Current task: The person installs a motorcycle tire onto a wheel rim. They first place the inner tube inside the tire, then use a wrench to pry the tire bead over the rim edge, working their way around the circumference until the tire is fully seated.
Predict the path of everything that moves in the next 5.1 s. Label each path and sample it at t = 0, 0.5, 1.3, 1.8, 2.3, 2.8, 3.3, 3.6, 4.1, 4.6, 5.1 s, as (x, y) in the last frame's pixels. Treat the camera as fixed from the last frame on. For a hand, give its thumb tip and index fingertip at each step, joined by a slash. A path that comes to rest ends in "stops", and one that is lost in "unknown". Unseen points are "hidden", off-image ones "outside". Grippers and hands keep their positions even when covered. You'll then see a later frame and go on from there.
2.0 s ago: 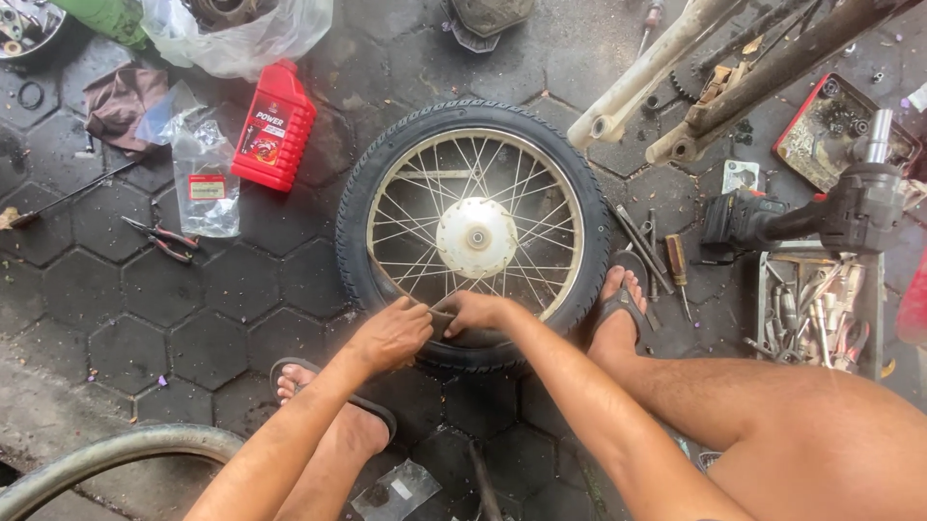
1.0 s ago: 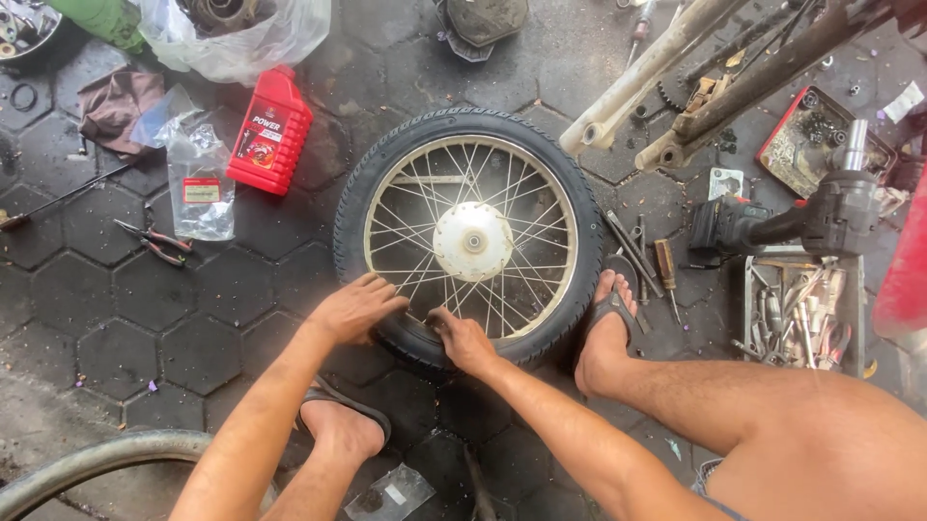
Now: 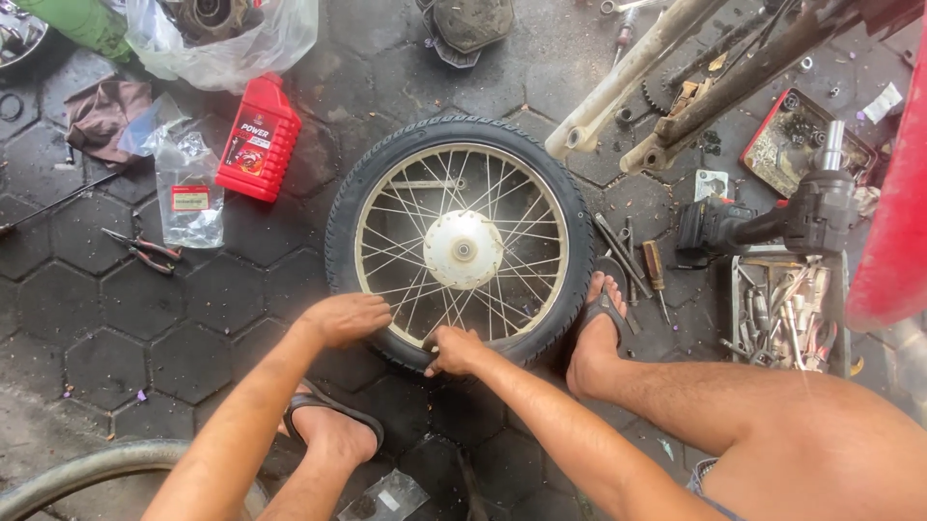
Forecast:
spoked motorcycle wheel with black tire: (462, 249) (466, 239) (466, 235) (468, 239) (469, 234) (476, 235) (471, 238) (468, 240) (462, 227) (430, 212) (426, 220)
left hand: (353, 338)/(381, 316) (401, 371)/(420, 330) (487, 374)/(499, 331) (493, 377)/(497, 343) (461, 367)/(481, 337) (480, 371)/(490, 346) (461, 350)/(456, 330) (403, 289)/(397, 272) (324, 237)/(332, 256) (324, 251)/(293, 246) (328, 252)/(290, 248)
right hand: (425, 374)/(426, 353) (469, 369)/(466, 347) (539, 356)/(525, 323) (521, 363)/(512, 336) (523, 360)/(507, 331) (516, 359)/(515, 345) (499, 335)/(503, 315) (574, 270)/(595, 259) (558, 273)/(570, 298) (445, 358)/(462, 360) (670, 340)/(677, 330)

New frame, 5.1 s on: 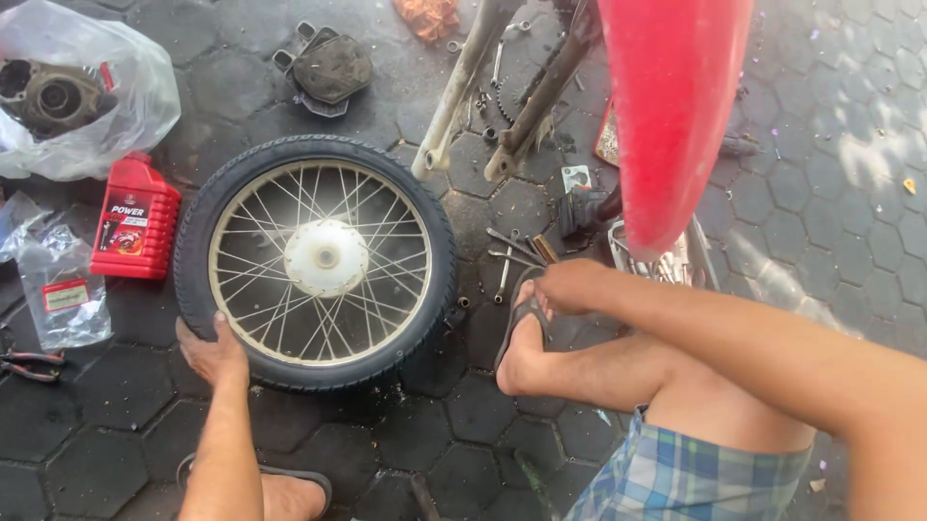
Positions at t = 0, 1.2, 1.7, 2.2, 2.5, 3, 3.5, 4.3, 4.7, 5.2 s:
spoked motorcycle wheel with black tire: (322, 260) (352, 260) (353, 261) (355, 263) (362, 263) (366, 269) (364, 267) (343, 264) (340, 266) (350, 270)
steel wrench: (514, 260) (487, 235) (456, 211) (469, 235) (478, 241) (488, 257) (488, 254) (330, 364) (332, 368) (340, 378)
left hand: (223, 315)/(182, 321) (287, 345)/(266, 369) (252, 307)/(224, 325) (210, 281)/(219, 316) (210, 273)/(223, 304) (205, 270)/(223, 294) (214, 276)/(235, 300) (207, 281)/(231, 302) stops
right hand: (554, 311)/(558, 301) (482, 243)/(487, 223) (443, 229)/(471, 206) (459, 251)/(487, 233) (466, 254)/(496, 237) (472, 264)/(508, 250) (472, 267)/(508, 254) (324, 364)/(328, 364) (329, 369)/(330, 369) (336, 379)/(341, 376)

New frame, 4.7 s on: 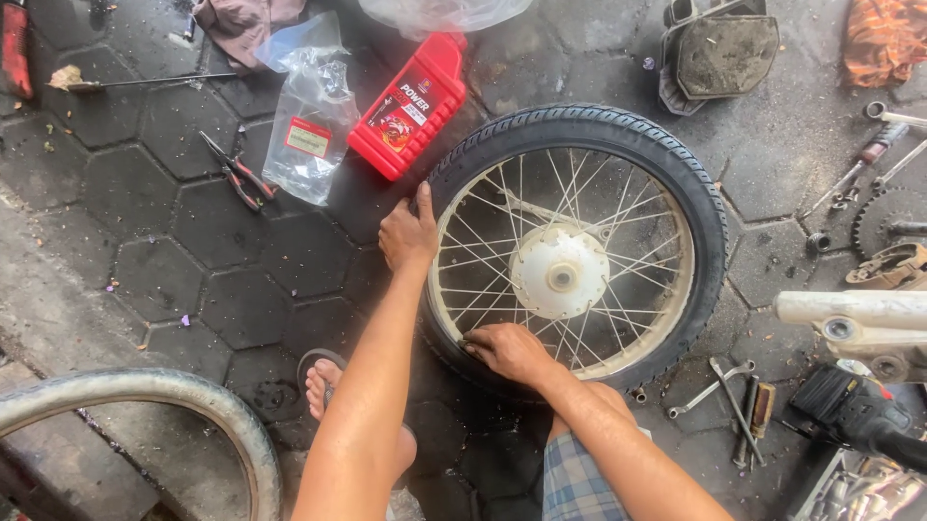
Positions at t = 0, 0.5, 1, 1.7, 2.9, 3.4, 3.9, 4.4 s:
steel wrench: (472, 344) (463, 341) (461, 351) (462, 354) (620, 307) (461, 291) (454, 296) (445, 292)
left hand: (424, 185)/(420, 207) (425, 186)/(419, 208) (424, 190)/(420, 203) (427, 286)/(404, 279) (449, 203)/(436, 199) (441, 202)/(428, 211) (444, 202)/(423, 208) (463, 216)/(433, 220)
right hand: (473, 348)/(471, 345) (461, 343)/(466, 342) (448, 349)/(467, 346) (465, 364)/(472, 353) (613, 299)/(633, 325) (459, 300)/(458, 289) (449, 300)/(449, 294) (444, 298)/(446, 299)

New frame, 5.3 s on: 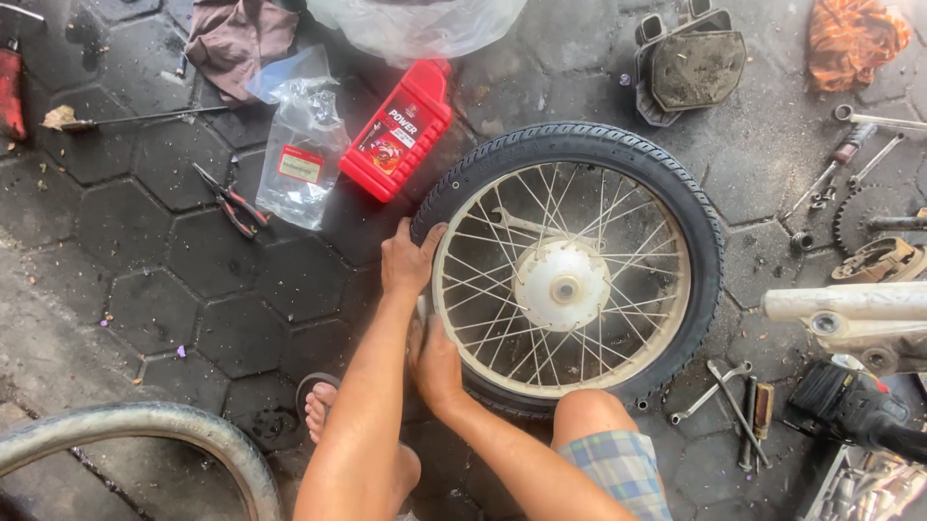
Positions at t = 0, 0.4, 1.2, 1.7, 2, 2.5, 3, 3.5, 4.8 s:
steel wrench: (422, 316) (473, 357) (479, 362) (468, 377) (467, 380) (462, 376) (516, 199) (518, 187) (519, 166)
right hand: (415, 328)/(425, 330) (477, 357)/(478, 352) (477, 368)/(481, 367) (465, 374)/(485, 376) (461, 381)/(475, 381) (462, 397)/(464, 376) (514, 202)/(507, 197) (523, 182)/(513, 182) (532, 166)/(538, 177)

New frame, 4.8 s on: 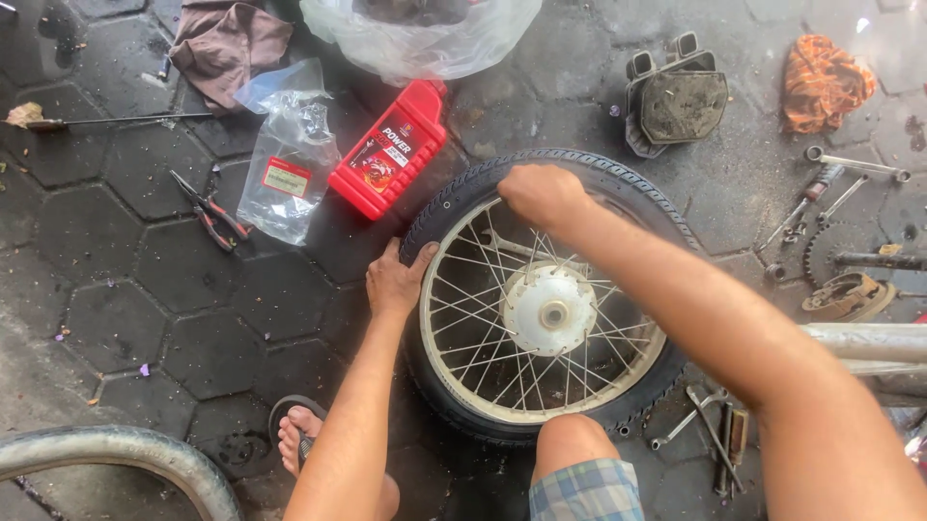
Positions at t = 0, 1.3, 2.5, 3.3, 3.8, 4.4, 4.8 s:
steel wrench: (507, 192) (678, 228) (606, 362) (444, 319) (439, 308) (429, 310) (418, 328)
left hand: (438, 241)/(402, 240) (441, 371)/(405, 365) (425, 252)/(410, 233) (442, 289)/(413, 217) (441, 289)/(415, 220) (449, 292)/(434, 270) (439, 298)/(429, 261)
right hand: (520, 193)/(525, 204) (668, 251)/(683, 210) (599, 372)/(611, 380) (439, 321)/(439, 315) (439, 316)/(433, 315) (423, 308)/(427, 331) (407, 324)/(410, 330)

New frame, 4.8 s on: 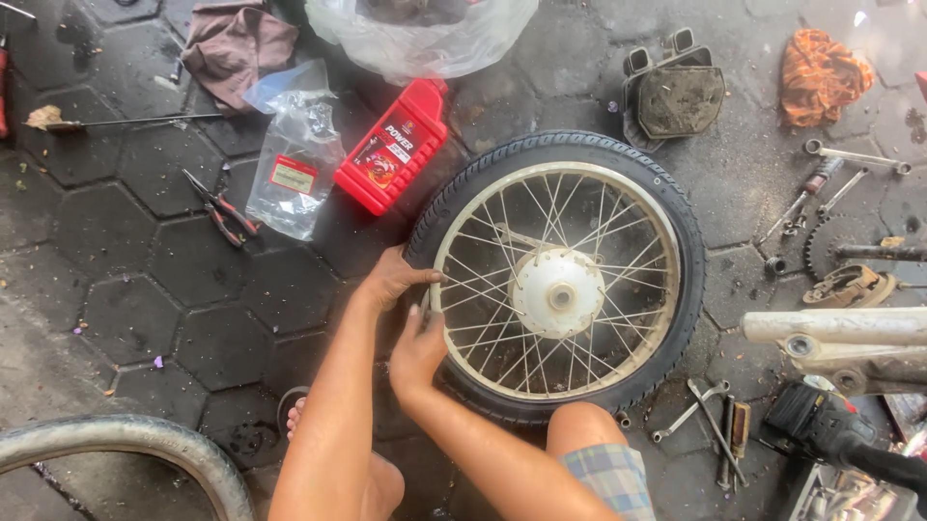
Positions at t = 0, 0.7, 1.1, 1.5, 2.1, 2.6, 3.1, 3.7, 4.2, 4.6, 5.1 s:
spoked motorcycle wheel with black tire: (558, 288) (557, 285) (555, 288) (555, 287) (554, 289) (551, 288) (541, 296) (531, 313) (539, 313) stops
steel wrench: (424, 311) (471, 363) (469, 368) (465, 361) (448, 380) (614, 251) (592, 295) (629, 364) (540, 338) (433, 338) (431, 333)
left hand: (445, 282)/(434, 248) (437, 255)/(401, 239) (446, 263)/(401, 241) (446, 263)/(401, 242) (444, 265)/(401, 243) (447, 266)/(403, 241) (441, 291)/(383, 265) (458, 237)/(437, 191) (451, 220)/(431, 209) stops
right hand: (414, 307)/(416, 314) (473, 362)/(478, 363) (475, 370)/(477, 371) (463, 365)/(465, 369) (444, 389)/(452, 380) (623, 272)/(624, 239) (599, 316)/(596, 307) (574, 369)/(581, 363) (546, 365)/(545, 361) (434, 339)/(430, 336) (430, 339)/(423, 335)

